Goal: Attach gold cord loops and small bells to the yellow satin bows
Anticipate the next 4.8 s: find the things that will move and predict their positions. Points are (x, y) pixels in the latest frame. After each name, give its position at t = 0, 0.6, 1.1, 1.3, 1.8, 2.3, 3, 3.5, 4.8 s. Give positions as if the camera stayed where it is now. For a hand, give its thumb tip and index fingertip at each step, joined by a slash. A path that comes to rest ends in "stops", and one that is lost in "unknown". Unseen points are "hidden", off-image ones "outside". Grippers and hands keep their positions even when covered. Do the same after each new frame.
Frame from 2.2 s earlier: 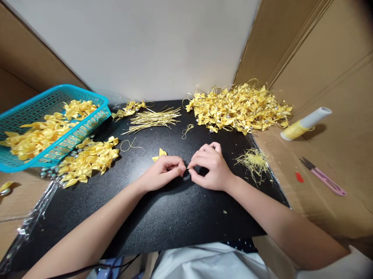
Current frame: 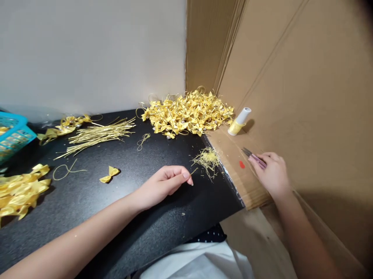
yellow satin bow: (110, 175) (110, 175) (110, 175) (110, 175) (110, 175) (110, 175) (110, 175) (110, 175) (136, 170)
pink thread snips: (255, 158) (249, 160) (225, 174) (224, 173) (223, 173) (253, 150) (256, 157) stops
thin gold cord loop: (193, 172) (207, 171) (211, 166) (211, 167) (211, 166) (200, 154) (146, 182) (143, 179) (148, 169)
left hand: (190, 173)/(188, 187) (207, 170)/(203, 182) (213, 163)/(207, 173) (212, 164)/(206, 175) (213, 164)/(207, 175) (201, 155)/(197, 163) (144, 185)/(150, 197) (142, 206)/(148, 204) (133, 169)/(134, 166)
right hand: (252, 158)/(254, 157) (255, 159)/(249, 167) (227, 168)/(217, 177) (224, 167)/(216, 177) (223, 167)/(215, 177) (252, 154)/(248, 151) (151, 186)/(139, 197) (139, 168)/(136, 170) (151, 171)/(148, 175)

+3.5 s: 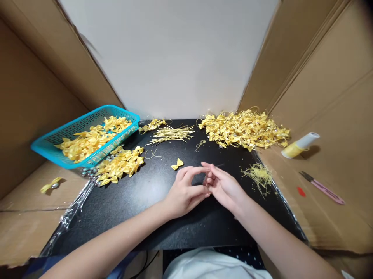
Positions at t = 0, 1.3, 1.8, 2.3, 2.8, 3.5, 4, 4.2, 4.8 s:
yellow satin bow: (177, 164) (203, 164) stops
left hand: (206, 193)/(209, 194) (202, 162)/(199, 161) (202, 166)/(203, 160) (202, 168)/(204, 161) stops
right hand: (208, 162)/(204, 163) (211, 168)/(209, 170) (209, 172)/(205, 171) stops

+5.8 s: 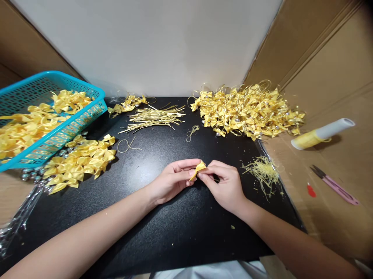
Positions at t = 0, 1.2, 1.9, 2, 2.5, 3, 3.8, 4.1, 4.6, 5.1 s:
yellow satin bow: (198, 170) (201, 174) (204, 172) (204, 171) (206, 169) (208, 167) (214, 181) (213, 180) (210, 180) (206, 182)
small silver bell: hidden hidden hidden hidden hidden hidden (160, 142) (198, 162) (202, 170) (201, 170)
left hand: (198, 174)/(201, 164) (199, 178)/(206, 171) (170, 163)/(185, 156) (168, 163)/(181, 154) (78, 142)/(86, 140) unknown
right hand: (200, 173)/(196, 178) (221, 163)/(220, 170) (220, 166)/(218, 172) (217, 167)/(215, 171) (213, 168)/(213, 170) (218, 160)/(216, 156) (222, 162)/(221, 155) (221, 160)/(221, 156) (215, 165)/(215, 163) (208, 177)/(208, 176)

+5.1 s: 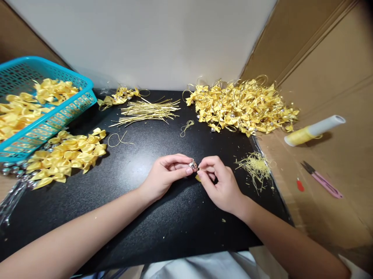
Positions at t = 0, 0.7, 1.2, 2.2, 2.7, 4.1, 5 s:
yellow satin bow: (198, 177) hidden hidden (193, 175) (200, 177) (190, 163) (196, 165)
small silver bell: (193, 165) (196, 168) (196, 171) (198, 174) (199, 176) (195, 164) (198, 171)
left hand: (194, 173)/(192, 163) (193, 171)/(193, 162) (193, 172)/(193, 167) (189, 167)/(193, 156) (197, 178)/(198, 174) (189, 170)/(188, 157) (196, 170)/(191, 170)
right hand: (201, 173)/(200, 171) (197, 172)/(197, 165) (194, 174)/(193, 174) (196, 172)/(193, 174) (211, 152)/(209, 149) (205, 156)/(202, 154) (201, 172)/(208, 183)

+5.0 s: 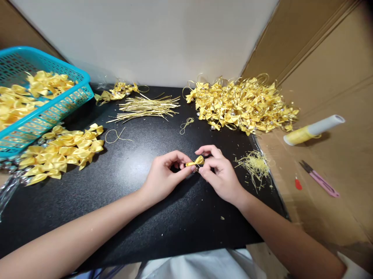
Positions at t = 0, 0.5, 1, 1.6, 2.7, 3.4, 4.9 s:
small silver bell: (197, 168) (196, 169) (195, 167) (195, 168) (195, 178) (200, 172) (194, 166)
left hand: (195, 168)/(191, 167) (194, 167)/(191, 168) (190, 168)/(189, 173) (190, 168)/(189, 173) (194, 172)/(195, 175) (198, 170)/(200, 169) (195, 165)/(196, 161)
right hand: (200, 169)/(207, 180) (199, 171)/(207, 181) (197, 170)/(205, 182) (197, 171)/(206, 182) (197, 166)/(196, 169) (219, 145)/(220, 143) (213, 147)/(212, 149)

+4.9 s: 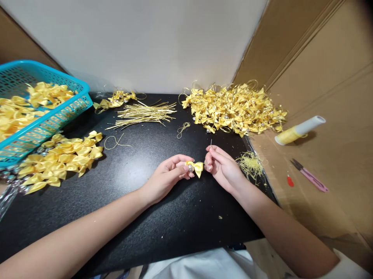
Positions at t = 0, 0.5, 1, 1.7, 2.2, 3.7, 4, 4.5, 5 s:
yellow satin bow: (195, 167) (194, 167) (191, 165) hidden hidden (194, 190) stops
thin gold cord loop: (205, 163) hidden hidden (194, 163) hidden (192, 172) (191, 166) (191, 165) (191, 172)
small silver bell: (191, 167) (193, 170) (191, 169) hidden hidden (194, 194) stops
left hand: (192, 167)/(193, 163) (193, 171)/(192, 164) (192, 168)/(195, 163) (196, 186)/(189, 190) (199, 193)/(192, 188) (183, 153)/(180, 160) (181, 164)/(172, 165) (176, 151)/(173, 158) (181, 148)/(176, 150)
right hand: (208, 149)/(208, 151) (209, 152)/(208, 156) (205, 153)/(204, 158) (194, 153)/(195, 156) (187, 156)/(188, 160) (188, 151)/(180, 149) (196, 145)/(191, 148) (193, 148)/(191, 149) (187, 155)/(189, 150)

